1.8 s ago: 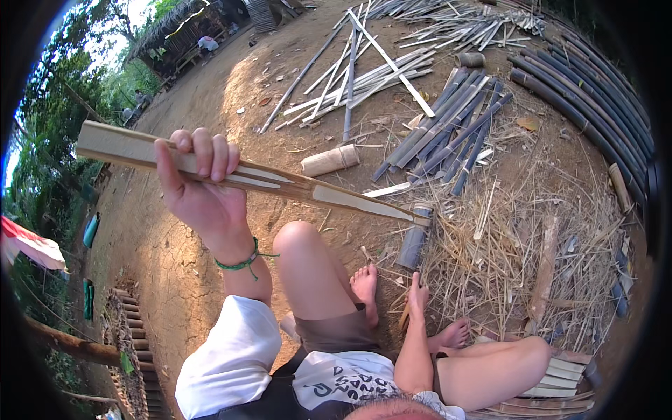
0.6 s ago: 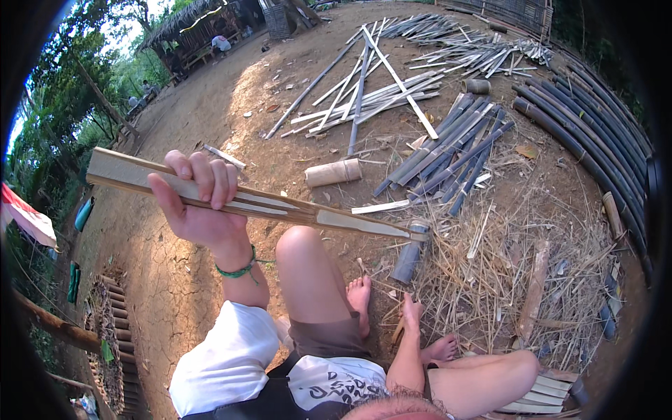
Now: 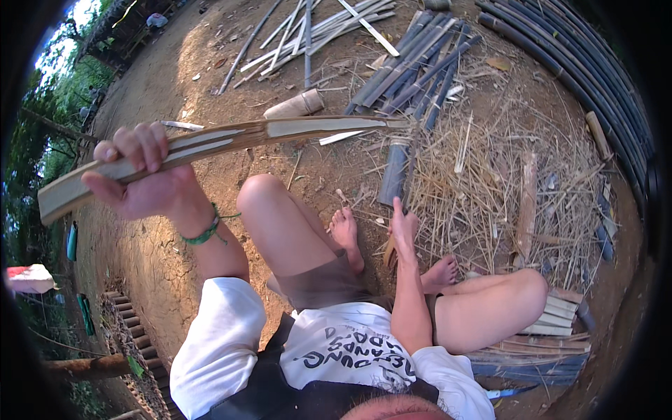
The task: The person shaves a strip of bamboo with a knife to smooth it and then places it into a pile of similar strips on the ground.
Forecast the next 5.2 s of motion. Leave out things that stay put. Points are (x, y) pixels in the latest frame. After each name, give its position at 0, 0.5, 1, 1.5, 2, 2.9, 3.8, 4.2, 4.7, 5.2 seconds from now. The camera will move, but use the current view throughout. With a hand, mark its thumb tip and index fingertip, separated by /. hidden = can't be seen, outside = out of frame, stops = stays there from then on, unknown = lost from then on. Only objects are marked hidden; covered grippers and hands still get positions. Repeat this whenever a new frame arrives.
split bamboo strip: (252, 133) (337, 137) (366, 158) (365, 175) (378, 161) (372, 148) (304, 134) (301, 125) (295, 117) (303, 109)
long knife with wooden handle: (408, 178) (307, 138) (322, 155) (328, 151) (283, 171) (387, 166) (360, 154) (383, 169) (346, 153) (387, 170)
left hand: (82, 188)/(112, 159) (113, 181)/(178, 137) (140, 286)/(209, 204) (147, 282)/(220, 211) (141, 303)/(210, 213) (127, 226)/(210, 175) (55, 168)/(125, 134) (72, 125)/(132, 111) (77, 95)/(134, 95) (82, 75)/(144, 67)
right hand: (397, 199)/(392, 219) (331, 212)/(337, 224) (351, 225)/(353, 237) (351, 229)/(350, 242) (348, 242)/(349, 245) (391, 198)/(385, 219) (365, 200)/(359, 219) (379, 194)/(373, 219) (366, 195)/(365, 215) (388, 200)/(383, 220)

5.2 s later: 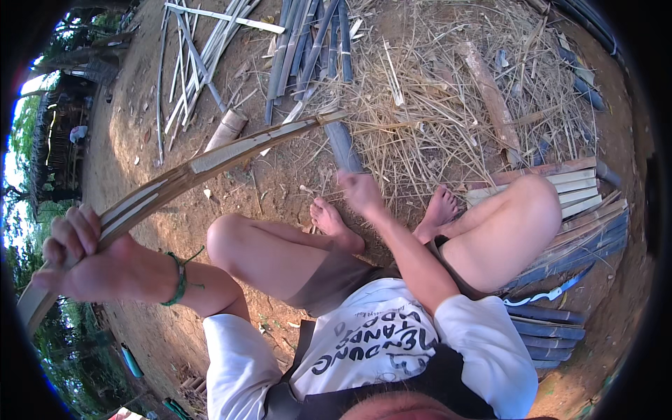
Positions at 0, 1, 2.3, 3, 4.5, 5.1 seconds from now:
split bamboo strip: (184, 175) (176, 162) (158, 142) (156, 243) (177, 197) (174, 182)
long knife with wooden handle: (328, 147) (340, 147) (331, 138) (312, 141) (322, 144) (370, 152)
left hand: (39, 288)/(61, 254) (27, 253)/(54, 227) (33, 204)/(54, 190) (81, 337)/(93, 313) (48, 302)/(69, 275) (49, 300)/(66, 257)
right hand: (343, 175)/(353, 193) (344, 165)/(353, 192) (341, 171)/(355, 187) (325, 172)/(338, 189) (338, 173)/(350, 191) (374, 165)/(380, 188)

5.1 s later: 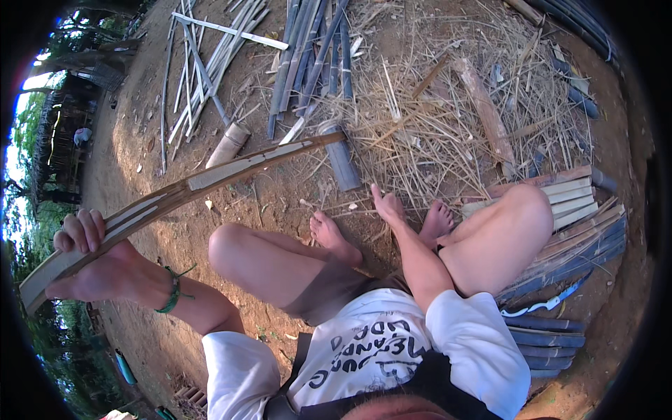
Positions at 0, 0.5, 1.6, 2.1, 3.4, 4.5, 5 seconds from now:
split bamboo strip: (181, 191) (178, 154) (177, 216) (125, 234) (333, 74) (153, 179) (137, 139)
long knife with wooden handle: (368, 168) (338, 168) (347, 168) (348, 148) (428, 48) (366, 134) (349, 170)
left hand: (52, 292)/(73, 252) (33, 235)/(56, 184) (90, 298)/(94, 273) (49, 321)/(46, 278) (238, 165)/(266, 168) (82, 240)/(81, 199) (33, 227)/(40, 180)
right hand: (371, 181)/(378, 203) (345, 188)/(351, 208) (346, 187)/(353, 201) (341, 183)/(352, 191) (392, 27)/(365, 30) (351, 149)/(357, 160) (354, 199)/(364, 202)

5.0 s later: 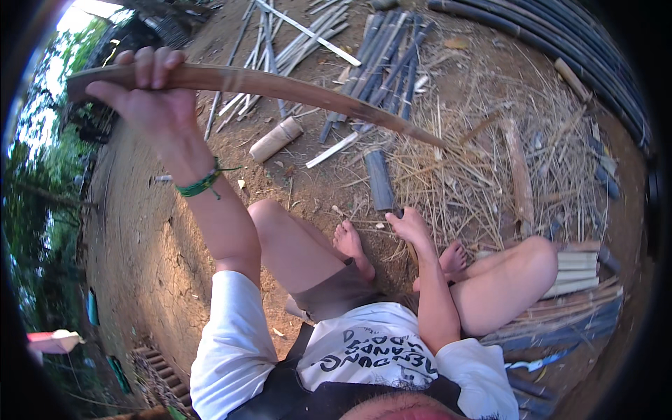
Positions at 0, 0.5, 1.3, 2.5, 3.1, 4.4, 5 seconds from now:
split bamboo strip: (239, 81) (231, 77) (296, 144) (300, 181) (299, 169) (270, 166) (274, 178)
long knife with wooden handle: (393, 189) (360, 201) (296, 146) (359, 184) (320, 173) (392, 183) (300, 186)
left hand: (89, 106)/(126, 64) (60, 72)/(97, 49) (33, 221)/(109, 149) (80, 324)/(128, 245) (83, 244)/(107, 218) (102, 289)/(139, 232) (94, 199)/(113, 229)
right hand: (389, 216)/(396, 223) (387, 254)/(395, 268) (351, 219)/(353, 241) (365, 218)/(369, 237) (354, 213)/(359, 231) (396, 208)/(394, 233) (352, 217)/(358, 234)

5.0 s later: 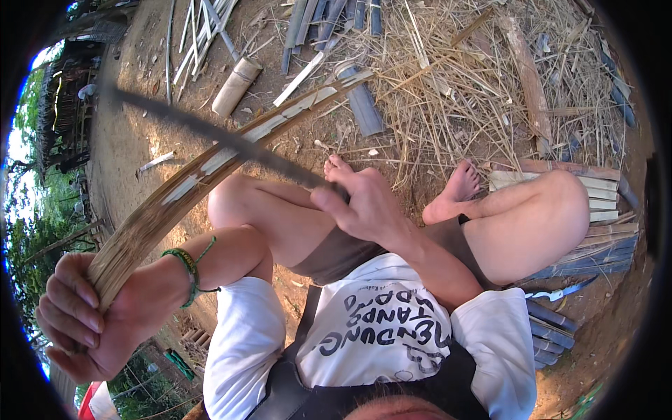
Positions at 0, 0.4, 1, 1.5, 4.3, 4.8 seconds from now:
split bamboo strip: (200, 176) (192, 166) (201, 160) (196, 158) hidden hidden
long knife with wooden handle: (252, 152) (240, 152) (367, 103) (366, 96) (381, 113) (392, 109)
left hand: (55, 344)/(81, 344) (47, 323)/(68, 322) (51, 338)/(69, 333) (41, 313)/(62, 317) unknown
right hand: (326, 173)/(341, 186) (321, 173)/(336, 182) (371, 131)/(375, 156) (380, 133)/(385, 159) (384, 127)/(386, 158) (393, 130)/(396, 158)

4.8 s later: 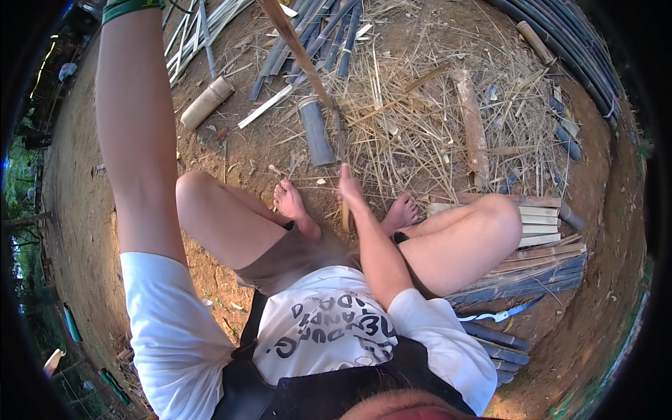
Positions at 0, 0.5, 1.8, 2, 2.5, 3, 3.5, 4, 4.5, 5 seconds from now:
long knife with wooden handle: (342, 145) (334, 138) (327, 124) (342, 112) (412, 2) (394, 2) outside outside hidden hidden
right hand: (341, 164)/(340, 189) (336, 155)/(332, 180) (323, 150)/(324, 170) (324, 140)/(329, 158) (325, 47)/(341, 64) (314, 47)/(336, 62) (309, 51)/(333, 62) (320, 49)/(332, 53) outside unknown

